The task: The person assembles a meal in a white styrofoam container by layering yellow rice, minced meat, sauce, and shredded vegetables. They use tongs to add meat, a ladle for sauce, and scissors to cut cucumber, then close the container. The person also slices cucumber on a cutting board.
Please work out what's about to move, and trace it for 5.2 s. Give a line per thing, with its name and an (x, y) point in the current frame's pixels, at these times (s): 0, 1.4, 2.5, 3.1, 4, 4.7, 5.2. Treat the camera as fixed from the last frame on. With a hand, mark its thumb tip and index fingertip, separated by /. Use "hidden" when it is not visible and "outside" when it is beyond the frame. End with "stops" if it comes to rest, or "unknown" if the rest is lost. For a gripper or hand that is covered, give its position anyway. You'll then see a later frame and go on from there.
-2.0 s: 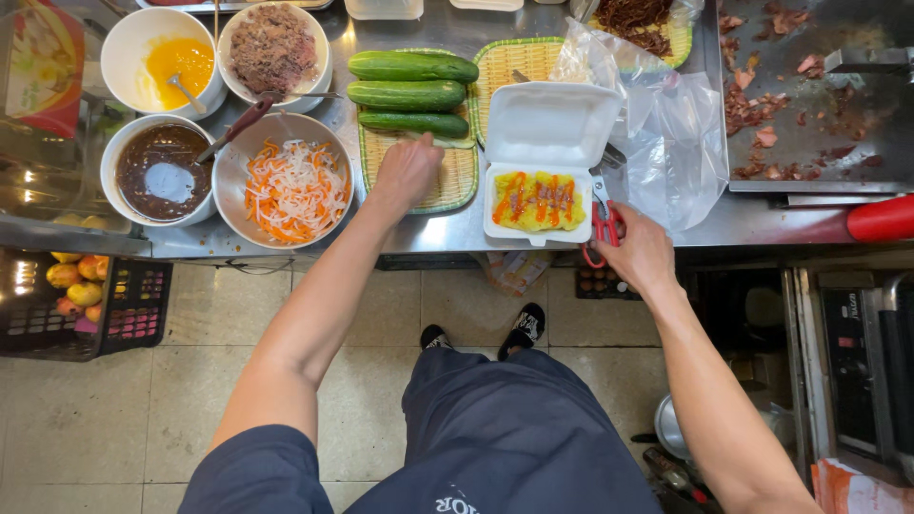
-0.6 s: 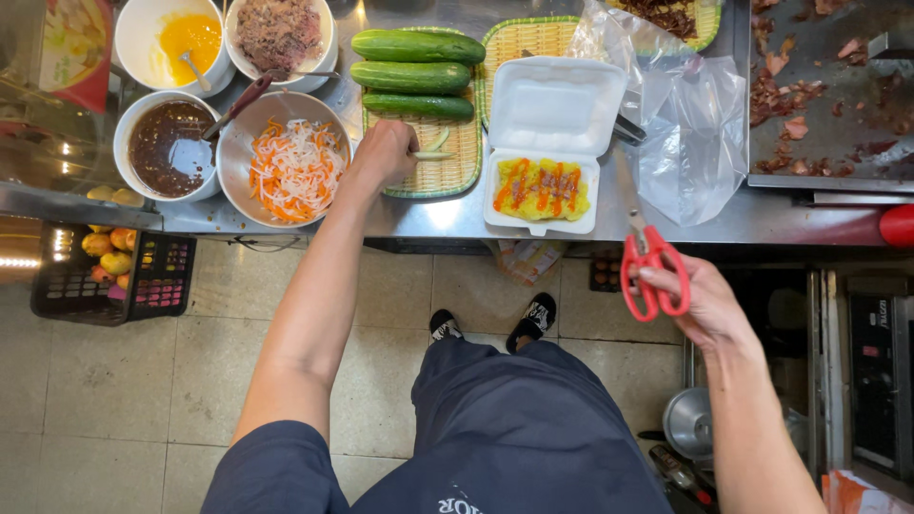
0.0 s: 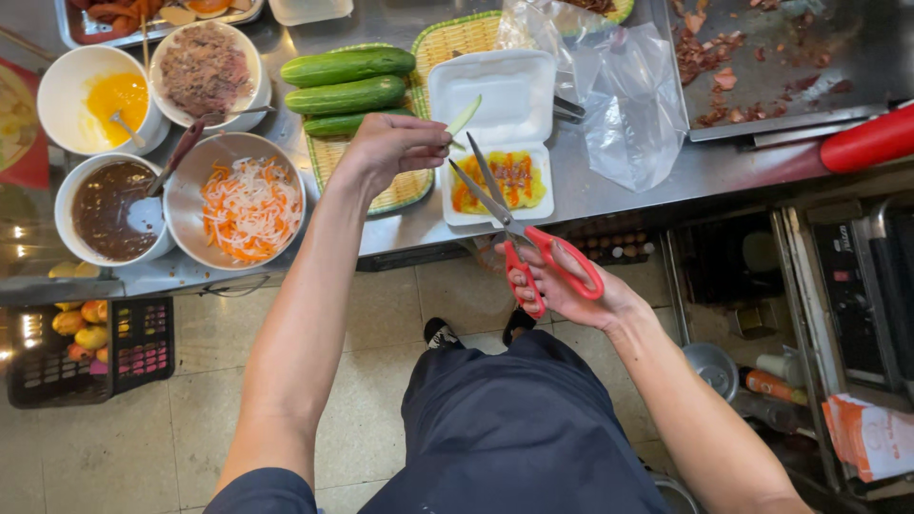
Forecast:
white styrofoam clamshell container: (494, 140) (483, 165) outside (13, 397) (1, 330) (59, 343) (97, 314)
red-handled scissors: (520, 233) (568, 201) (315, 339) stops
metal tongs: (566, 109) (566, 109) (186, 261) (162, 252) (189, 273) (230, 188) (224, 188)
left hand: (440, 134)/(443, 133) (425, 178)/(449, 182) (54, 435)/(87, 370) (83, 416)/(115, 355) (97, 347)/(133, 282) (119, 374)/(148, 316) (138, 338)/(169, 284)
right hand: (558, 244)/(502, 250) (580, 220)/(583, 184) (257, 238)/(239, 212) (231, 229)/(211, 209) (244, 287)/(229, 240) (288, 190)/(281, 157) (289, 211)/(286, 174)

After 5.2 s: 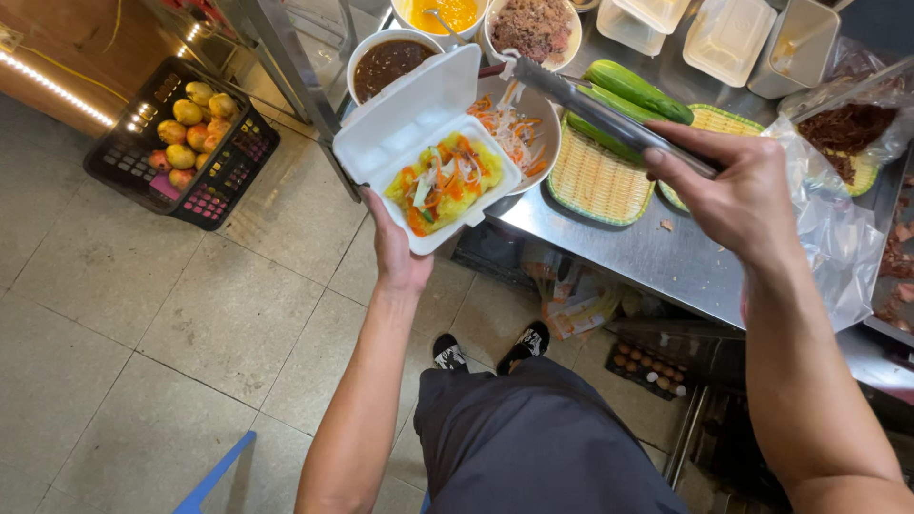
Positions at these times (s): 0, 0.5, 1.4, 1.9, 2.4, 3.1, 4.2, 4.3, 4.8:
white styrofoam clamshell container: (427, 153) (606, 132) (732, 209) (721, 213) (730, 206) (751, 214) (739, 226) (742, 226) (751, 203)
metal tongs: (611, 119) (736, 235) (869, 278) (830, 231) (810, 203) (818, 288) (836, 321) (856, 329) (896, 299)
left hand: (368, 190)/(399, 159) (537, 170)/(574, 150) (674, 222)/(693, 220) (669, 218)/(684, 218) (673, 207)/(689, 209) (681, 201)/(708, 213) (674, 201)/(705, 215) (676, 200)/(708, 213) (689, 193)/(717, 200)
right hand: (649, 166)/(652, 136) (779, 293)/(794, 254) (854, 308)/(886, 300) (820, 247)/(833, 246) (801, 233)/(821, 221) (871, 331)/(870, 285) (865, 372)/(892, 333) (871, 380)/(900, 343) (904, 359)/outside

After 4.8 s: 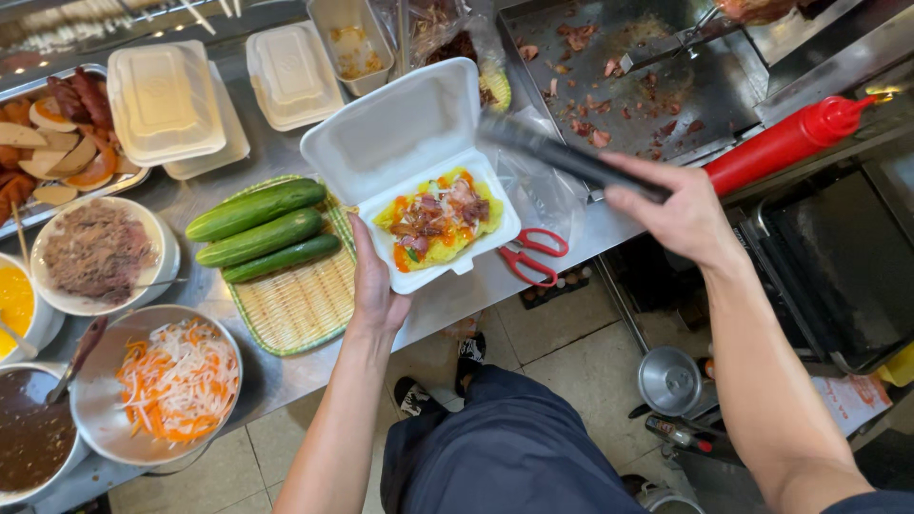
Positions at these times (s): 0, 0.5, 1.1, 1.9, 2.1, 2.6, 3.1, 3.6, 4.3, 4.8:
white styrofoam clamshell container: (416, 180) (447, 162) (422, 166) (308, 192) (297, 186) (273, 189) (282, 165) (277, 178) (274, 158) (260, 163)
metal tongs: (574, 160) (584, 114) (561, 198) (494, 84) (483, 89) (462, 67) outside outside outside outside
left hand: (354, 219)/(398, 193) (397, 210)/(429, 185) (366, 217)/(407, 186) (251, 242)/(292, 203) (241, 243)/(284, 203) (217, 249)/(260, 202) (221, 229)/(260, 182) (223, 243)/(260, 194) (223, 227)/(260, 179) (227, 232)/(256, 183)
right hand: (608, 205)/(606, 167) (601, 135)/(606, 111) (615, 216)/(597, 174) (505, 115)/(524, 93) (499, 115)/(517, 90) (504, 96)/(491, 52) unknown

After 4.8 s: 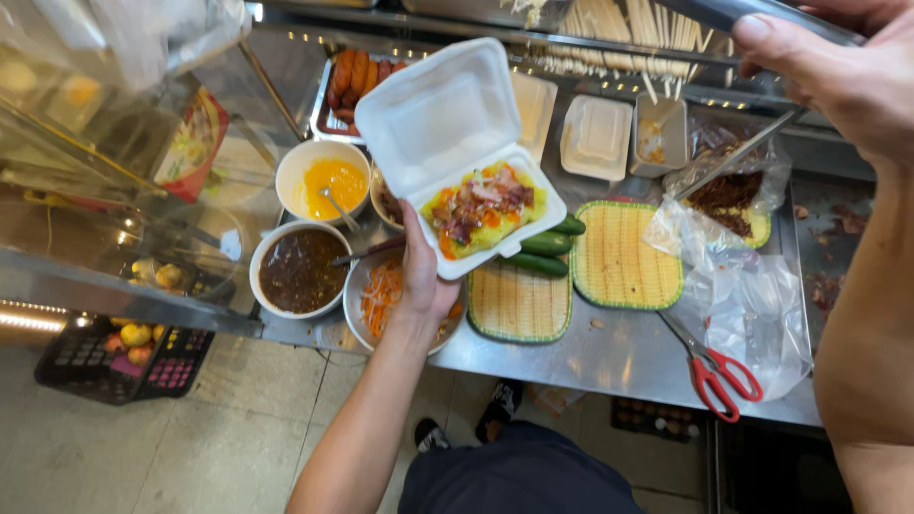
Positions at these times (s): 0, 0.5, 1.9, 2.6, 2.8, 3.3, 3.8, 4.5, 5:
white styrofoam clamshell container: (461, 163) (465, 165) (472, 183) (485, 180) (485, 185) (501, 177) (522, 176) (543, 168) (541, 158)
metal tongs: (757, 17) (627, 218) outside (633, 261) (643, 245) (614, 264) (705, 238) (676, 232) hidden
left hand: (406, 202)/(444, 175) (403, 210)/(445, 181) (408, 224)/(453, 198) (423, 217)/(464, 198) (426, 218)/(467, 200) (438, 206)/(478, 191) (453, 198)/(493, 188) (484, 189)/(519, 181) (482, 180)/(513, 173)
right hand: (736, 37)/(741, 32) (677, 258)/(675, 213) outside (665, 295)/(672, 250) (676, 280)/(687, 243) (645, 304)/(655, 261) (713, 298)/(731, 268) (682, 264)/(699, 252) (683, 113)/(694, 114)

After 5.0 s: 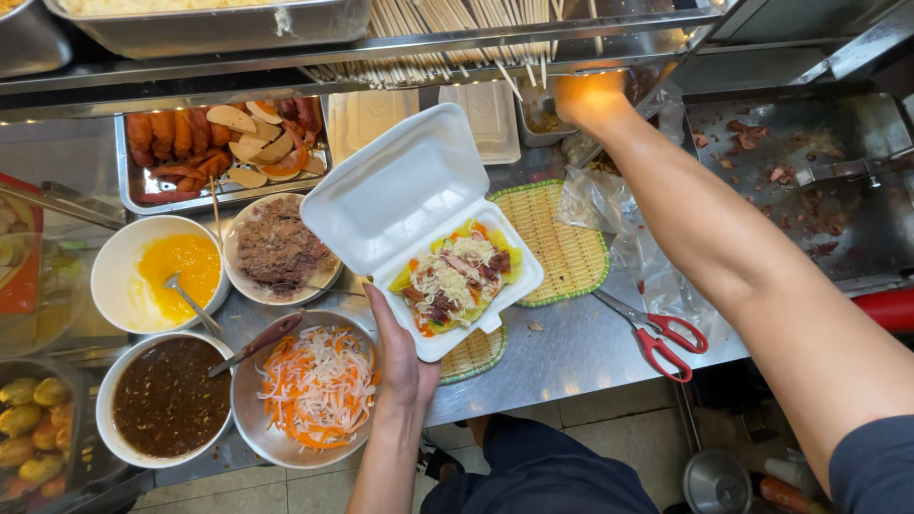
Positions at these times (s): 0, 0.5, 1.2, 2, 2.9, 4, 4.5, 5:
white styrofoam clamshell container: (424, 236) (431, 244) (458, 220) (445, 223) outside outside outside outside
metal tongs: hidden hidden (609, 187) (620, 270) (447, 385) stops
metal ladle with brown handle: (249, 350) (249, 350) (249, 350) (249, 350) (249, 350) (10, 451) outside outside
left hand: (368, 288)/(405, 256) (377, 294)/(412, 261) (410, 267)/(441, 237) (390, 277)/(429, 243) outside outside outside outside
right hand: (563, 108)/(574, 105) (563, 121)/(566, 115) (627, 190)/(637, 166) (671, 298)/(666, 258) (275, 353)/(273, 310) (143, 314)/(144, 299) (106, 387)/(108, 382) (266, 478)/(257, 462)

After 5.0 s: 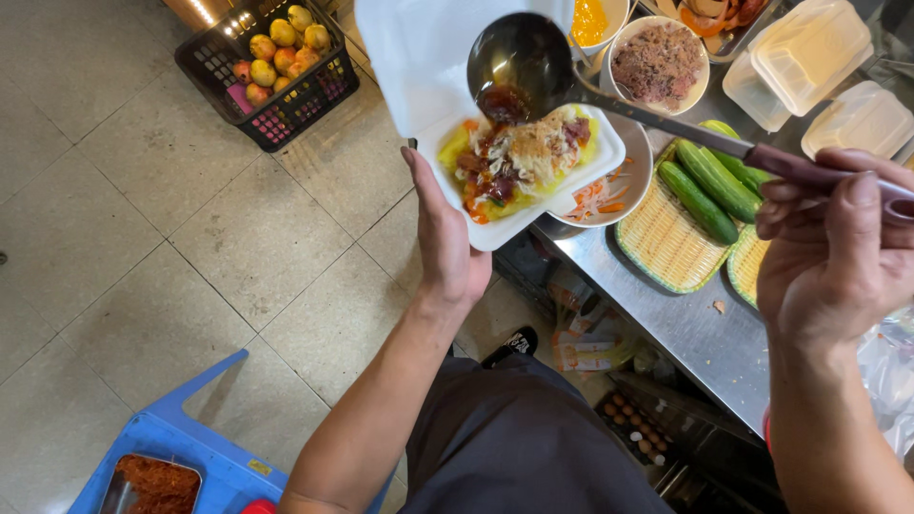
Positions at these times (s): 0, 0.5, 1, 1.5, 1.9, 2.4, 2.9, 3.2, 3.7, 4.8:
white styrofoam clamshell container: (488, 114) (459, 100) (452, 98) (600, 138) (678, 251) (755, 281) (748, 278) (800, 236) (833, 250) hidden
metal ladle with brown handle: (685, 131) (716, 181) (727, 108) (768, 166) (804, 217) (804, 217) (804, 217) (804, 217) (804, 217) hidden
left hand: (410, 158)/(447, 121) (384, 159)/(430, 121) (384, 162)/(422, 123) (511, 134)/(559, 144) (652, 153)/(681, 185) (725, 245)/(745, 260) (714, 227)/(730, 247) (697, 252)/(703, 265) (718, 314)/(703, 310) outside
right hand: (854, 202)/(823, 188) outside/(898, 290) (801, 178)/(784, 168) (650, 155)/(654, 142) (751, 211)/(699, 195) (814, 294)/(799, 273) (774, 292)/(792, 274) (831, 239)/(857, 258) (841, 292)/(851, 304) outside

